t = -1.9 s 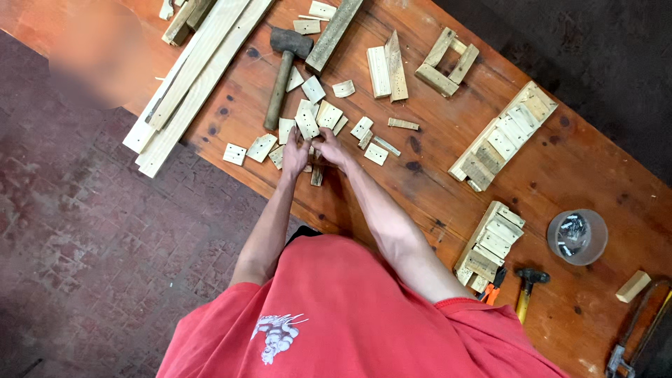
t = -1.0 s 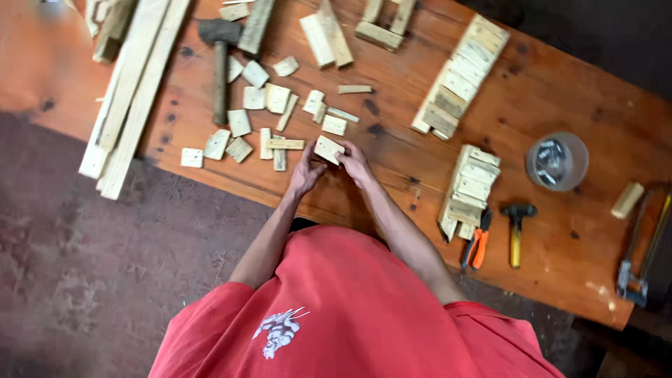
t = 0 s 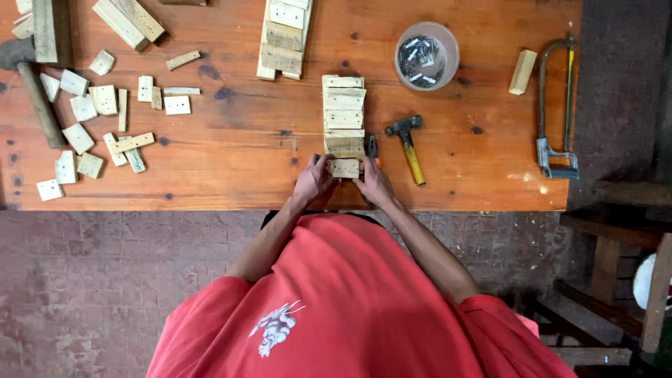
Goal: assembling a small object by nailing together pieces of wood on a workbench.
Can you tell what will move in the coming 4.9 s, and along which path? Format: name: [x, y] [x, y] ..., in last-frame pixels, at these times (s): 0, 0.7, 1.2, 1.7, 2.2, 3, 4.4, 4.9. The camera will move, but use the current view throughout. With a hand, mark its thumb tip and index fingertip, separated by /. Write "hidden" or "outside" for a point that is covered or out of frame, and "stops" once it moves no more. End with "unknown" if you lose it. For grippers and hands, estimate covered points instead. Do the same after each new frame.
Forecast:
left hand: [336, 181]/[334, 159] [332, 186]/[327, 161] [333, 159]/[331, 148] [376, 117]/[370, 110] [396, 106]/[392, 104] [391, 106]/[390, 108] [391, 114]/[389, 116] [388, 117]/[387, 118]
right hand: [353, 181]/[356, 157] [347, 184]/[354, 163] [352, 154]/[357, 151] [400, 104]/[403, 104] [410, 81]/[412, 76] [398, 83]/[398, 75] [417, 71]/[412, 65] [413, 70]/[407, 66]

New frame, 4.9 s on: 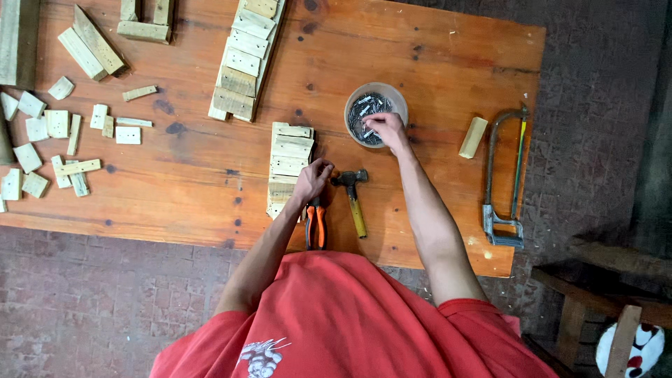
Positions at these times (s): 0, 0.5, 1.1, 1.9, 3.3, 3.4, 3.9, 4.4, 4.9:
small metal nail: hidden hidden hidden hidden hidden hidden hidden [352, 135] [309, 166]
left hand: [332, 167]/[334, 166] [331, 164]/[335, 161] [308, 167]/[313, 166] [309, 158]/[314, 158] [313, 158]/[316, 158] [312, 159]/[316, 159] [315, 160]/[319, 161] [316, 160]/[320, 159] [299, 166]/[307, 161]
right hand: [366, 122]/[362, 117] [344, 153]/[340, 147] [371, 130]/[367, 128] [360, 125]/[358, 121] [362, 129]/[362, 126] [362, 129]/[362, 126] [361, 134]/[361, 131] [355, 133]/[356, 130] [313, 169]/[314, 162]

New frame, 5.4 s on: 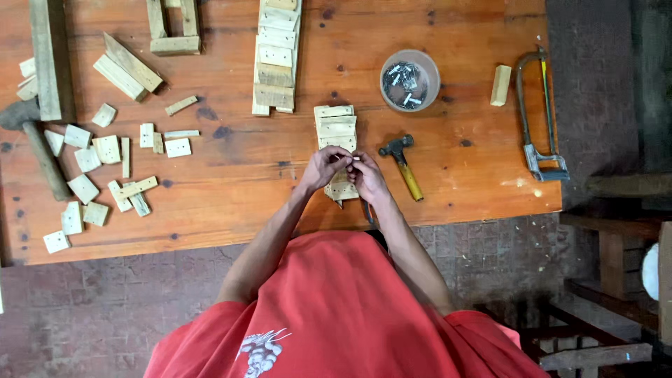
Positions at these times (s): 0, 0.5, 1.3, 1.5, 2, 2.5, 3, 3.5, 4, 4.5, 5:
yellow-handled hammer: [402, 162] [402, 162] [405, 162] [405, 162] [408, 161] [404, 168] [385, 192] [379, 195] [380, 197] [388, 198] [379, 196]
small metal nail: [350, 159] [354, 181] [357, 186] [358, 185] [360, 188] [360, 187] [360, 188] hidden hidden hidden hidden
left hand: [351, 160]/[354, 157] [355, 185]/[356, 180] [356, 188]/[357, 186] [357, 188]/[357, 186] [360, 190]/[360, 188] [357, 190]/[360, 188] [360, 191]/[360, 189] [356, 191]/[356, 187] [357, 191]/[357, 184] [351, 189]/[353, 182] [348, 195]/[341, 188]
right hand: [350, 161]/[353, 155] [393, 165]/[392, 165] [399, 172]/[409, 163] [397, 173]/[409, 162] [405, 167]/[411, 154] [396, 166]/[401, 165] [388, 187]/[389, 203] [379, 192]/[383, 206] [379, 193]/[383, 206] [388, 193]/[386, 210] [381, 194]/[379, 209]

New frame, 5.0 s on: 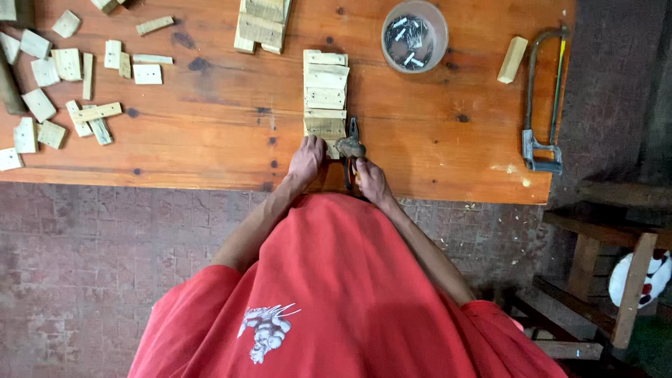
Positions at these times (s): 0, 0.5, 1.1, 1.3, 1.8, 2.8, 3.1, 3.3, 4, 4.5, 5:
yellow-handled hammer: [357, 161] [365, 165] [355, 168] [348, 164] [390, 149] [398, 146] stops
left hand: [327, 158]/[321, 150] [328, 160]/[322, 152] [329, 161]/[323, 151] [327, 158]/[321, 149] [334, 158]/[324, 146] [385, 126]/[381, 126] [403, 107]/[399, 108] [408, 97]/[404, 98] [405, 95]/[402, 99] [402, 100]/[400, 105] [402, 103]/[399, 107]
right hand: [360, 160]/[356, 176] [369, 160]/[356, 175] [364, 162]/[353, 176] [353, 163]/[351, 181] [381, 156]/[392, 156] [410, 122]/[413, 122] [435, 70]/[437, 67] [440, 56]/[437, 52] [441, 45]/[438, 49] [436, 50]/[435, 48] [432, 45]/[432, 47]

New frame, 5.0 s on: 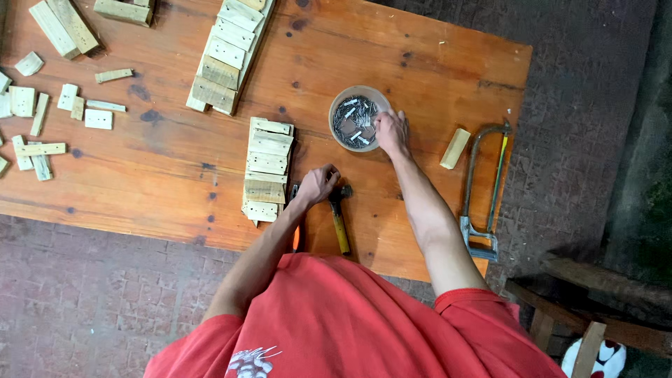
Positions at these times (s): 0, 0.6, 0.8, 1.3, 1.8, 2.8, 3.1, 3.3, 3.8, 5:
yellow-handled hammer: [338, 211] [338, 211] [338, 211] [338, 211] [338, 211] [338, 211] [338, 211] [331, 207] [327, 206] [262, 222]
small metal nail: hidden [347, 158] [344, 170] [321, 198] [272, 212] [242, 212] [244, 213] [243, 212] [245, 211] hidden
left hand: [337, 175]/[336, 177] [341, 163]/[344, 155] [339, 170]/[343, 172] [317, 198]/[319, 203] [265, 217]/[270, 214] [243, 213]/[243, 208] stops
right hand: [376, 122]/[377, 123] [351, 156]/[350, 153] [346, 169]/[345, 166] [323, 197]/[325, 192] [275, 215]/[278, 211] [329, 205]/[333, 208] [326, 205]/[332, 208] [321, 206]/[330, 208] [312, 203]/[327, 200] [254, 217]/[257, 224]

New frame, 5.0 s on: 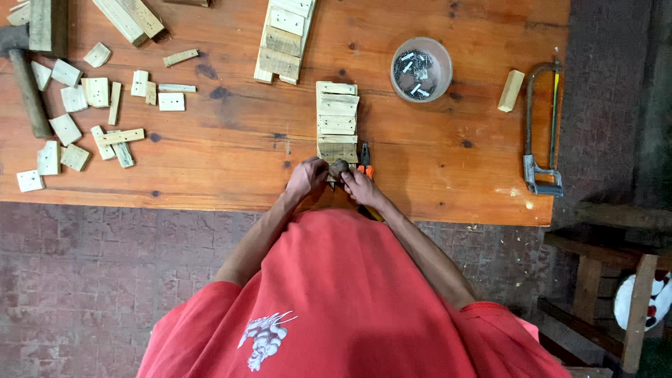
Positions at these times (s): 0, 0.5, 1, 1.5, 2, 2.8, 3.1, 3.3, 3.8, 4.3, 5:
small drilled wooden slat: [332, 174] [332, 174] [338, 172] [337, 172] [334, 151] [327, 141] [324, 141] [323, 144] [324, 141] [325, 142] [331, 143]
yellow-handled hammer: [348, 180] [352, 181] [360, 193] [359, 196] [357, 178] [344, 141] [338, 141] [335, 145] [338, 136] [339, 137] [378, 159]
short slatted wooden assembly: [337, 130] [337, 130] [337, 130] [337, 131] [339, 109] [337, 99] stops
left hand: [328, 173]/[327, 169] [328, 172]/[327, 168] [326, 178]/[325, 164] [331, 191]/[328, 163] [327, 169]/[328, 144] [334, 144]/[311, 122] [332, 144]/[311, 124] [332, 143]/[311, 124] [332, 147]/[312, 127] [331, 145]/[311, 125] [326, 138]/[312, 124]
right hand: [344, 173]/[344, 181] [349, 173]/[345, 182] [359, 185]/[355, 194] [355, 189]/[354, 198] [353, 170]/[351, 179] [341, 131]/[337, 147] [336, 131]/[332, 146] [337, 128]/[332, 143] [336, 130]/[333, 148] [333, 129]/[331, 143] [372, 152]/[374, 158]

